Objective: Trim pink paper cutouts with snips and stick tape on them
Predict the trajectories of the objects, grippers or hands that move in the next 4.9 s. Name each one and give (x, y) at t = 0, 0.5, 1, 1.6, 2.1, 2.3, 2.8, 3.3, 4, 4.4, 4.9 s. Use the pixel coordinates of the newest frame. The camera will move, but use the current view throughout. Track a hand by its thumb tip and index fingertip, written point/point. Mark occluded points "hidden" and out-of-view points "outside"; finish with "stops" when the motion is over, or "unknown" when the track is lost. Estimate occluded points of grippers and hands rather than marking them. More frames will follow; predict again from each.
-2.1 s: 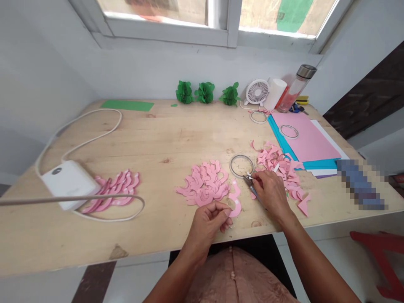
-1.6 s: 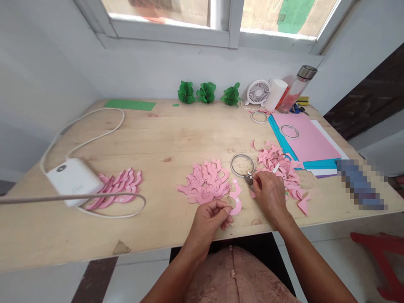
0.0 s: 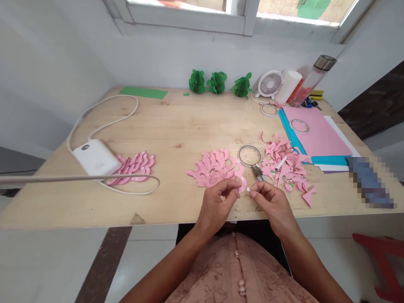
curved pink paper cutout: (241, 178) (248, 182) (249, 183) (248, 183) (250, 182) (248, 182) (248, 174) (244, 173) (246, 174) (253, 166) (250, 170)
left hand: (238, 190)/(242, 187) (241, 195)/(247, 192) (241, 196)/(247, 196) (245, 197)/(247, 200) (247, 195)/(249, 198) (245, 190)/(246, 193) (246, 179)/(249, 180) (247, 181)/(249, 177) (248, 184)/(251, 181) (247, 184)/(248, 175) (247, 183)/(241, 180)
right hand: (250, 191)/(251, 195) (251, 197)/(249, 201) (251, 198)/(250, 202) (250, 199)/(249, 203) (252, 198)/(251, 202) (253, 198)/(252, 201) (260, 187)/(256, 182) (253, 194)/(246, 186) (258, 191)/(248, 182) (259, 192)/(248, 187) (258, 192)/(249, 188)

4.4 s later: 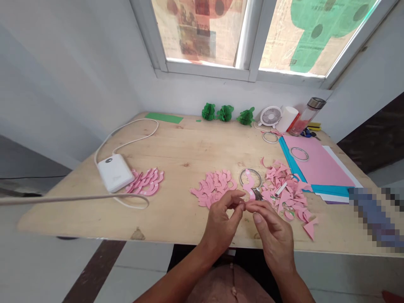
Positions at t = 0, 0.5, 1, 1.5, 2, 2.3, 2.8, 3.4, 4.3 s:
curved pink paper cutout: (250, 189) (248, 193) (246, 198) (247, 203) (246, 208) (248, 211) (254, 199) (251, 198) (251, 203)
left hand: (244, 206)/(246, 197) (245, 205)/(240, 202) (248, 210)/(246, 201) (246, 212)/(249, 202) (247, 213)/(250, 203) (244, 214)/(250, 204) (243, 212)/(245, 200) (247, 210)/(244, 205) (246, 209)/(246, 212)
right hand: (254, 214)/(245, 209) (254, 215)/(246, 210) (256, 214)/(248, 208) (254, 212)/(247, 205) (254, 212)/(247, 205) (254, 213)/(248, 207) (254, 218)/(245, 213) (257, 222)/(249, 216) (256, 222)/(248, 214)

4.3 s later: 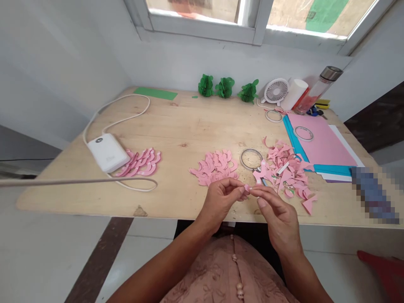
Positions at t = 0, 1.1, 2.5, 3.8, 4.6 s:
curved pink paper cutout: (254, 183) (257, 183) (254, 184) (247, 190) (247, 187)
left hand: (248, 188)/(248, 191) (245, 194)/(249, 197) (241, 196)/(244, 202) (241, 190)/(242, 190) (240, 187)/(239, 181)
right hand: (258, 200)/(250, 193) (255, 201)/(247, 197) (254, 201)/(243, 197) (261, 202)/(254, 192) (256, 201)/(248, 192)

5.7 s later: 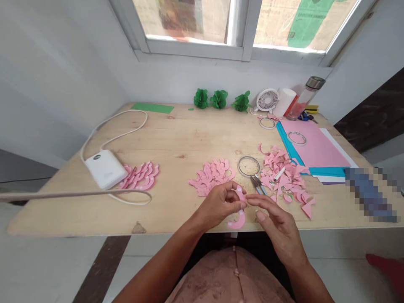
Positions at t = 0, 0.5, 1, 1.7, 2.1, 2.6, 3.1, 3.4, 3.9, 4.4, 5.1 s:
curved pink paper cutout: (241, 212) (242, 217) (244, 197) (244, 197) (244, 204) (244, 204) (241, 201) (237, 203) (235, 204) (238, 210) (241, 211)
left hand: (250, 205)/(244, 198) (250, 213)/(244, 177) (244, 204)/(242, 193) (243, 200)/(246, 198) (244, 200)/(248, 198) (241, 200)/(248, 196) (239, 200)/(242, 188) (239, 196)/(237, 185) (239, 191)/(238, 197) (246, 199)/(243, 203) (250, 201)/(244, 205)
right hand: (257, 213)/(248, 204) (254, 214)/(243, 204) (254, 209)/(249, 191) (252, 212)/(247, 192) (254, 211)/(250, 190) (255, 213)/(246, 197) (254, 214)/(246, 200) (252, 213)/(243, 200) (254, 211)/(244, 201) (250, 203)/(248, 200) (247, 201)/(248, 203)

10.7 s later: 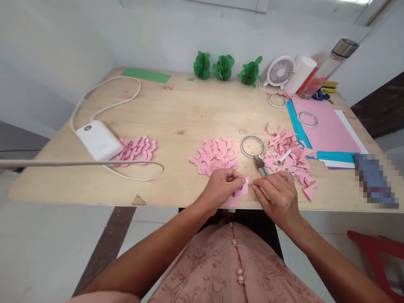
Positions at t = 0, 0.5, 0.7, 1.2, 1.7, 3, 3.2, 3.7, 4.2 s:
curved pink paper cutout: (239, 194) (242, 193) (244, 197) (245, 197) (242, 195) (241, 186) stops
right hand: (254, 184)/(255, 189) (249, 184)/(248, 184) (250, 183)/(250, 184) (249, 183)/(251, 185) (246, 180)/(246, 184) (260, 158)/(259, 157) stops

